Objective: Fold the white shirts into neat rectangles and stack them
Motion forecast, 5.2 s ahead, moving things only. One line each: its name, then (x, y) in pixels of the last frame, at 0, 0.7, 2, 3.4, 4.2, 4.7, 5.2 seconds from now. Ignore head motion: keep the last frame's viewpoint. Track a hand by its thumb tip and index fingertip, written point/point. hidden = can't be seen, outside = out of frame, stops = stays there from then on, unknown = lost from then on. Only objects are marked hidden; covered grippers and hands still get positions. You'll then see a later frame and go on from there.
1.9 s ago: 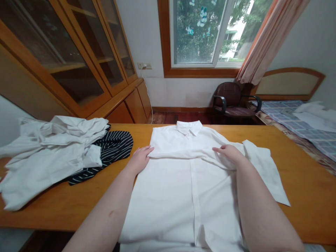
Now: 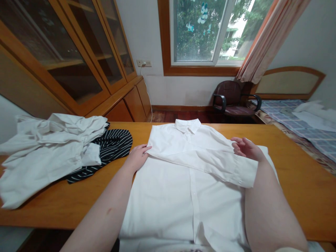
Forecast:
left hand: (147, 153)/(151, 147) (152, 153)/(154, 148) (166, 167)/(169, 156) (165, 134)/(158, 127) (172, 153)/(170, 142) (151, 145)/(150, 139) (167, 138)/(160, 130)
right hand: (240, 137)/(228, 140) (237, 145)/(231, 147) (233, 186)/(228, 185) (188, 162)/(190, 149) (186, 166)/(191, 148) unknown

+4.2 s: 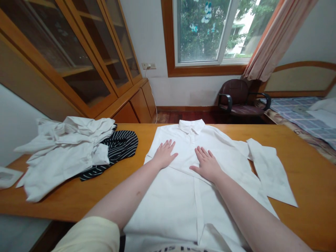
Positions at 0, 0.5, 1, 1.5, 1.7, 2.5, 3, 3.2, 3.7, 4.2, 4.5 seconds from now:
left hand: (177, 154)/(174, 143) (156, 146)/(155, 140) (171, 138)/(164, 131) (175, 143)/(171, 135) (173, 144)/(170, 135) unknown

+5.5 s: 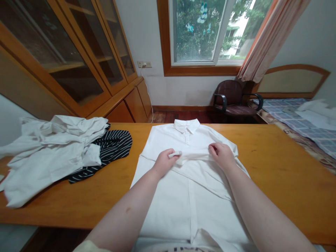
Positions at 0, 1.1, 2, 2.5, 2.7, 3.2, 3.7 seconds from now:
left hand: (178, 156)/(177, 158) (172, 150)/(170, 152) (175, 153)/(174, 154) stops
right hand: (211, 147)/(209, 148) (231, 142)/(230, 139) (235, 140)/(241, 136) (207, 148)/(205, 134) (200, 143)/(203, 130) (186, 135)/(187, 126) (188, 132)/(190, 127)

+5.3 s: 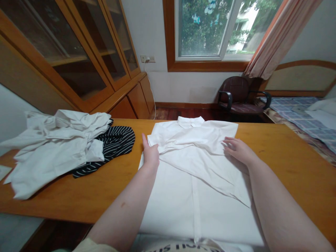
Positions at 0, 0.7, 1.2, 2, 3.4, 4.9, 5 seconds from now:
left hand: (158, 143)/(145, 134) (153, 141)/(150, 141) (159, 144)/(157, 137) (166, 145)/(164, 148) (169, 158)/(166, 162) (165, 154)/(160, 157) (165, 153)/(161, 156)
right hand: (225, 148)/(222, 142) (224, 147)/(219, 138) (238, 145)/(236, 139) (241, 152)/(241, 141) (241, 141)/(241, 145) (237, 142)/(241, 149) (239, 140)/(242, 147)

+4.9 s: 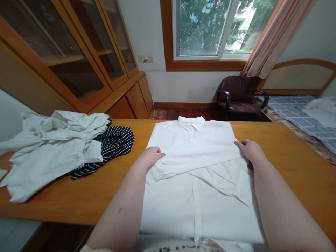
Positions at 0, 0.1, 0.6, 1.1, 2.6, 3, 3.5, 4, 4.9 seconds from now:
left hand: (164, 155)/(160, 157) (164, 153)/(160, 156) (176, 156)/(176, 148) (187, 168)/(188, 152) (188, 170)/(186, 150) (186, 166)/(185, 150) (185, 164)/(185, 150) stops
right hand: (236, 141)/(240, 148) (238, 139)/(240, 146) (228, 142)/(229, 139) (220, 138)/(223, 134) (229, 140)/(238, 137) (235, 142)/(235, 143) (229, 141)/(230, 141) (242, 141)/(244, 141) (229, 130)/(231, 133)

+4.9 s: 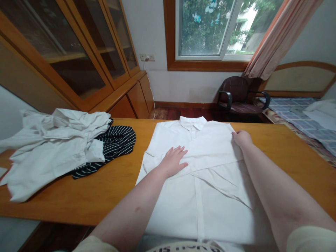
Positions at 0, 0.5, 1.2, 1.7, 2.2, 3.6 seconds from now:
left hand: (187, 164)/(188, 151) (175, 155)/(169, 144) (179, 184)/(181, 168) (153, 184)/(160, 177) (159, 176)/(159, 172) (190, 162)/(188, 149)
right hand: (232, 131)/(233, 134) (222, 135)/(224, 130) (217, 143)/(220, 135) unknown

